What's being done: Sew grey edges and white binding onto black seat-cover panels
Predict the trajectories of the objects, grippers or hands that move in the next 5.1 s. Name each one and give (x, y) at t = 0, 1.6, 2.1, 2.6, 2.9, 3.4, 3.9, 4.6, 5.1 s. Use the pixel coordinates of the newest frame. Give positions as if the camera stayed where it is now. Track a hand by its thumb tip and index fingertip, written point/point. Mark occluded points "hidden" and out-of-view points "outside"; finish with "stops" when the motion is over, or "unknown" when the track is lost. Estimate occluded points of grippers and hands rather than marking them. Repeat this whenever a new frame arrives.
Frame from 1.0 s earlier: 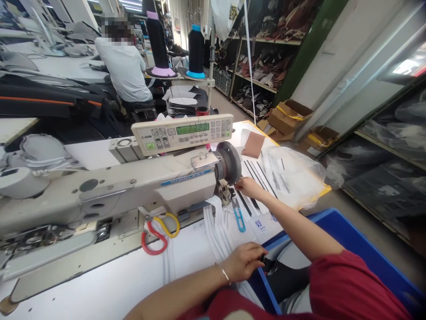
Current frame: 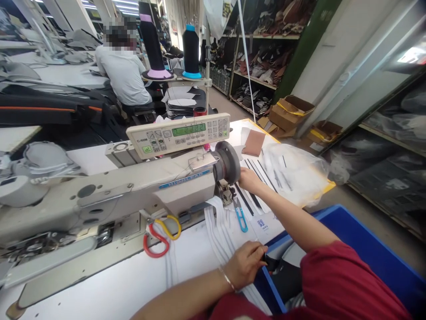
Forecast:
blue thread snips: (240, 217) (240, 217) (240, 217) (240, 217) (240, 217) (248, 223) (242, 188) (240, 213) (240, 221)
small metal bobbin case: (264, 257) (261, 254) (259, 253) (258, 251) (257, 250) (261, 242) (257, 227) (197, 293) (103, 293)
right hand: (238, 180)/(234, 183) (236, 188)/(233, 188) unknown

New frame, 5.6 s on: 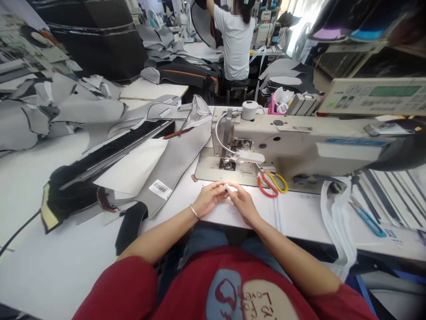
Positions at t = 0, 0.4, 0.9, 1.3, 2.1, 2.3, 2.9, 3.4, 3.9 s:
small metal bobbin case: (226, 189) (229, 186) (226, 165) hidden hidden hidden hidden hidden hidden
left hand: (225, 188)/(226, 184) (227, 184)/(231, 180) (221, 171)/(223, 171) (222, 171)/(225, 172) (225, 172)/(227, 173) (224, 172)/(228, 172) (205, 153)/(206, 158) stops
right hand: (230, 191)/(227, 185) (229, 186)/(224, 183) (228, 164)/(230, 168) (237, 165)/(237, 167) (225, 175)/(226, 163) (224, 174)/(227, 164) (232, 171)/(235, 163) (245, 171)/(246, 165) (259, 176)/(257, 170)

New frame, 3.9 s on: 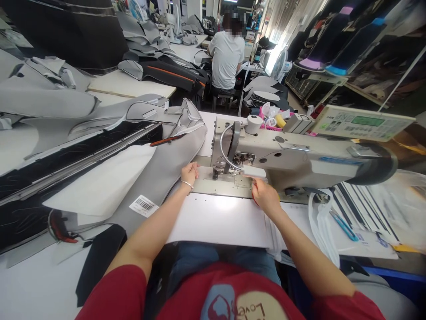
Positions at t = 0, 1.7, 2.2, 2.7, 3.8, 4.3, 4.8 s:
red and yellow handled scissors: (261, 185) hidden (266, 198) (264, 193) (227, 199) (260, 194) (267, 195)
black and grey seat-cover panel: (95, 174) (95, 174) (103, 178) (125, 182) (150, 176) (149, 180) (142, 171)
left hand: (197, 162)/(199, 167) (197, 236)/(200, 221) (139, 224)/(144, 219) (195, 214)/(194, 210) (202, 195)/(196, 200) (212, 205)/(208, 203) (190, 185)/(197, 184)

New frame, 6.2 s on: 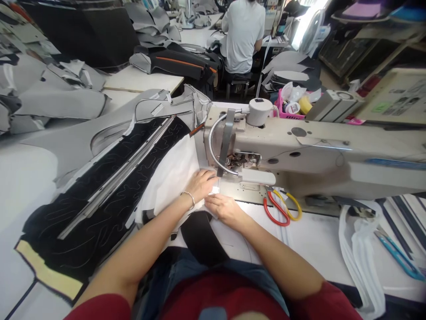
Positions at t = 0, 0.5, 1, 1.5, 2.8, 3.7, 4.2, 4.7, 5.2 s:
black and grey seat-cover panel: (140, 176) (141, 174) (143, 179) (144, 178) (147, 175) (149, 170) (152, 167) (158, 164) (156, 163)
left hand: (211, 183)/(219, 178) (212, 181)/(216, 180) (214, 223)/(214, 216) (202, 222)/(196, 224) (209, 197)/(218, 195) (210, 185)/(218, 184) (214, 188)/(220, 187) (213, 191)/(218, 193) (214, 193)/(219, 193)
right hand: (211, 207)/(205, 202) (212, 207)/(205, 204) (215, 199)/(213, 194) (215, 212)/(224, 212) (207, 222)/(203, 216) (211, 207)/(210, 209) (213, 207)/(208, 202) (211, 215)/(206, 205) (212, 214)/(207, 204)

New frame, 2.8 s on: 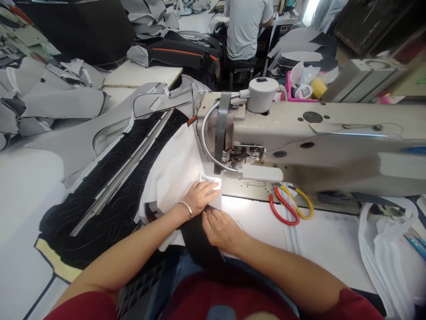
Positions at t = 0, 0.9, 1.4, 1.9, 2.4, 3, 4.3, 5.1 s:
black and grey seat-cover panel: (143, 173) (145, 167) (149, 164) (154, 161) (152, 160) (150, 158) (153, 151) (151, 155)
left hand: (210, 194)/(220, 192) (212, 182)/(220, 180) (216, 185)/(222, 184) (214, 189)/(220, 190) (215, 191)/(221, 190) (216, 182)/(219, 183) (213, 165)/(216, 168) (210, 159)/(213, 160)
right hand: (208, 221)/(204, 215) (213, 205)/(211, 207) (214, 205)/(210, 200) (212, 213)/(207, 203) (213, 212)/(208, 202) (215, 204)/(210, 193) (217, 199)/(211, 182) (223, 194)/(215, 183)

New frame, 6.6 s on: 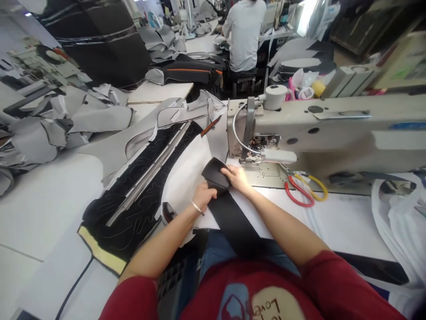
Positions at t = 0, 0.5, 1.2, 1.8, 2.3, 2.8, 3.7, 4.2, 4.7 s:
black and grey seat-cover panel: (163, 173) (171, 171) (165, 172) (162, 170) (165, 170) (166, 169) (132, 188) (110, 199) (84, 202)
left hand: (217, 193)/(212, 195) (217, 192)/(213, 194) (207, 188)/(205, 186) (210, 192)/(211, 183) (209, 190)/(208, 176) (209, 189)/(209, 176) unknown
right hand: (221, 169)/(226, 177) (220, 167)/(224, 175) (220, 180)/(220, 175) (224, 179)/(226, 177) (212, 169)/(216, 171) (211, 167)/(216, 171) (197, 194)/(192, 191) (194, 183)/(196, 179) (144, 264)/(123, 266)

